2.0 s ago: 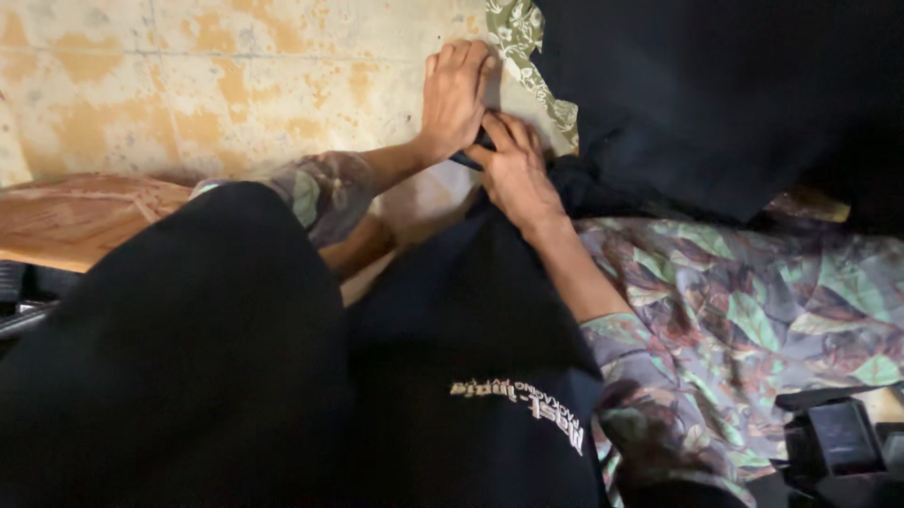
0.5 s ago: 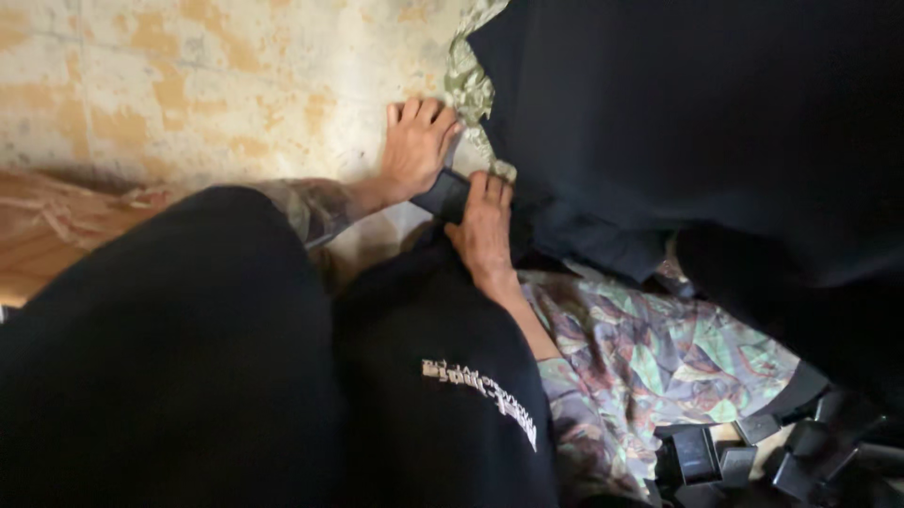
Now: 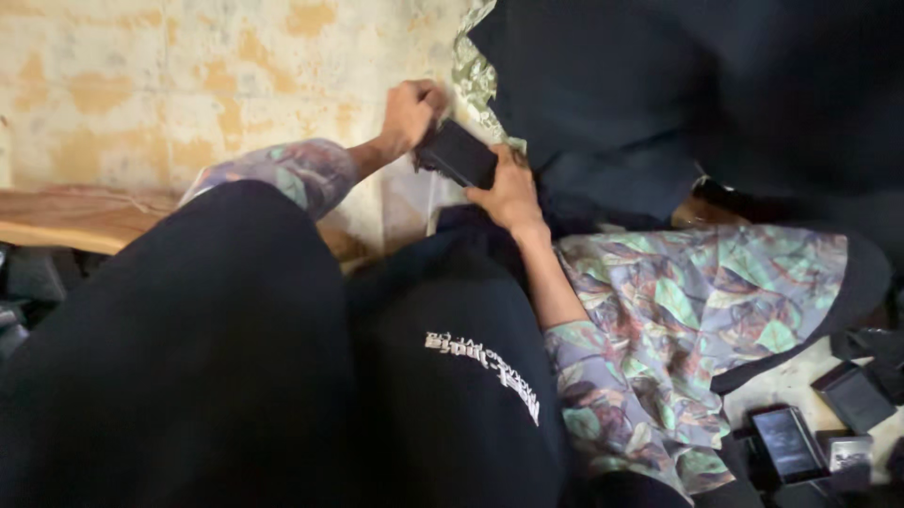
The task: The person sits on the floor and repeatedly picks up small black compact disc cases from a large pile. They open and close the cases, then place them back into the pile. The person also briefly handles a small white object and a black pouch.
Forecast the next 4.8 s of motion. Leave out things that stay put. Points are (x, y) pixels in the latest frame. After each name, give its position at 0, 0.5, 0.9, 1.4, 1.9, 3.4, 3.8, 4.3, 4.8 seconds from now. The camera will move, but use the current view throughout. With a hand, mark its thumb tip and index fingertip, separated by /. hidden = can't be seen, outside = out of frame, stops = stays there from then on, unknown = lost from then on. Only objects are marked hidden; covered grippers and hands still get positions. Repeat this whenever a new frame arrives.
flat black rectangular case: (459, 154) (475, 143) (476, 168) stops
small black-and-white snack packet: hidden (432, 162) (445, 156) (494, 148) (530, 149) (537, 160) (546, 169) (562, 178) (540, 177)
small tan snack piece: hidden hidden hidden hidden hidden hidden (560, 169) (597, 178) (813, 192)
left hand: (437, 100)/(447, 101) (430, 172)/(432, 151) (432, 164)/(434, 149) (488, 133)/(494, 131) (515, 128)/(525, 121) (534, 158)/(544, 150) (539, 161)/(550, 153) (537, 167)/(554, 155) (520, 177)/(535, 167)
right hand: (468, 193)/(492, 150) (481, 161)/(511, 126) (469, 160)/(474, 146) (509, 148)/(507, 139) (535, 160)/(548, 145) (551, 169)/(546, 165) (574, 174)/(552, 167) (621, 195)/(606, 177) outside

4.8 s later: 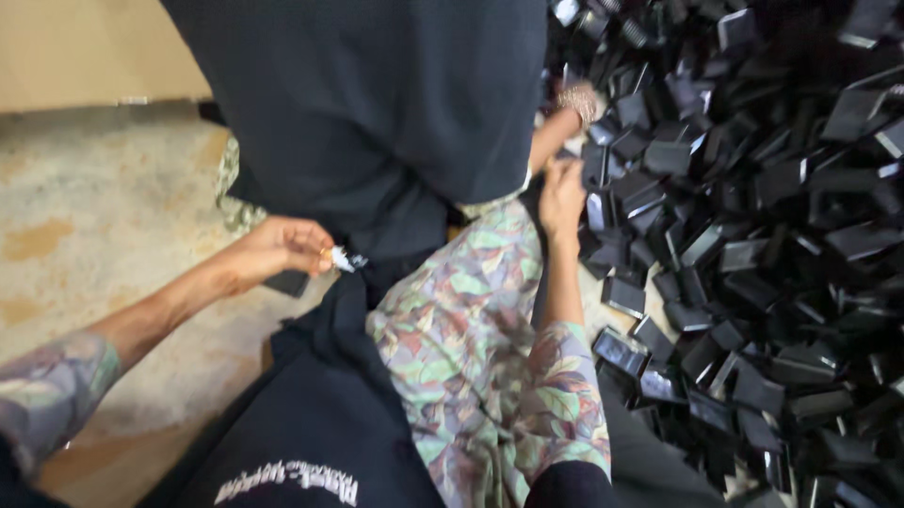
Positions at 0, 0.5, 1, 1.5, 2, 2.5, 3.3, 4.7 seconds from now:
small black-and-white snack packet: (342, 260) (339, 267) (341, 259) (342, 259) (341, 263) (342, 268) (342, 268) (369, 319)
small tan snack piece: (491, 178) (595, 134) (613, 105) (624, 109) (637, 111) (641, 131) (599, 131) (581, 127)
left hand: (325, 266)/(333, 255) (323, 272)/(329, 262) (325, 263)/(331, 254) (327, 260)/(333, 256) (326, 264)/(332, 257) (328, 269)/(334, 263) (330, 268)/(335, 263) (356, 315)/(364, 309)
right hand: (564, 159)/(563, 163) (604, 149)/(584, 134) (619, 120)/(605, 102) (629, 125)/(615, 109) (644, 127)/(630, 110) (647, 146)/(632, 129) (609, 145)/(594, 130) (603, 160)/(585, 130)

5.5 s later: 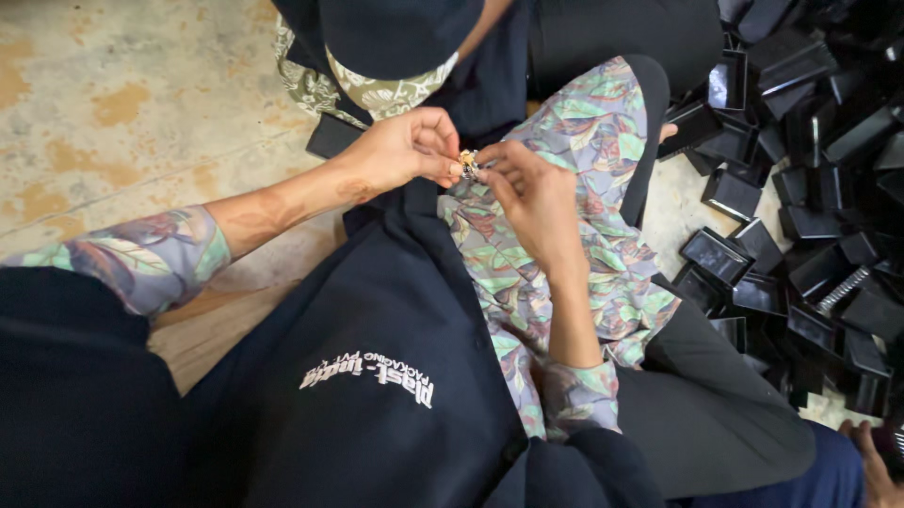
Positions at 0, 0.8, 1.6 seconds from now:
small tan snack piece: (468, 157) (506, 141) hidden
right hand: (483, 170)/(484, 155) (515, 157)/(518, 137) outside

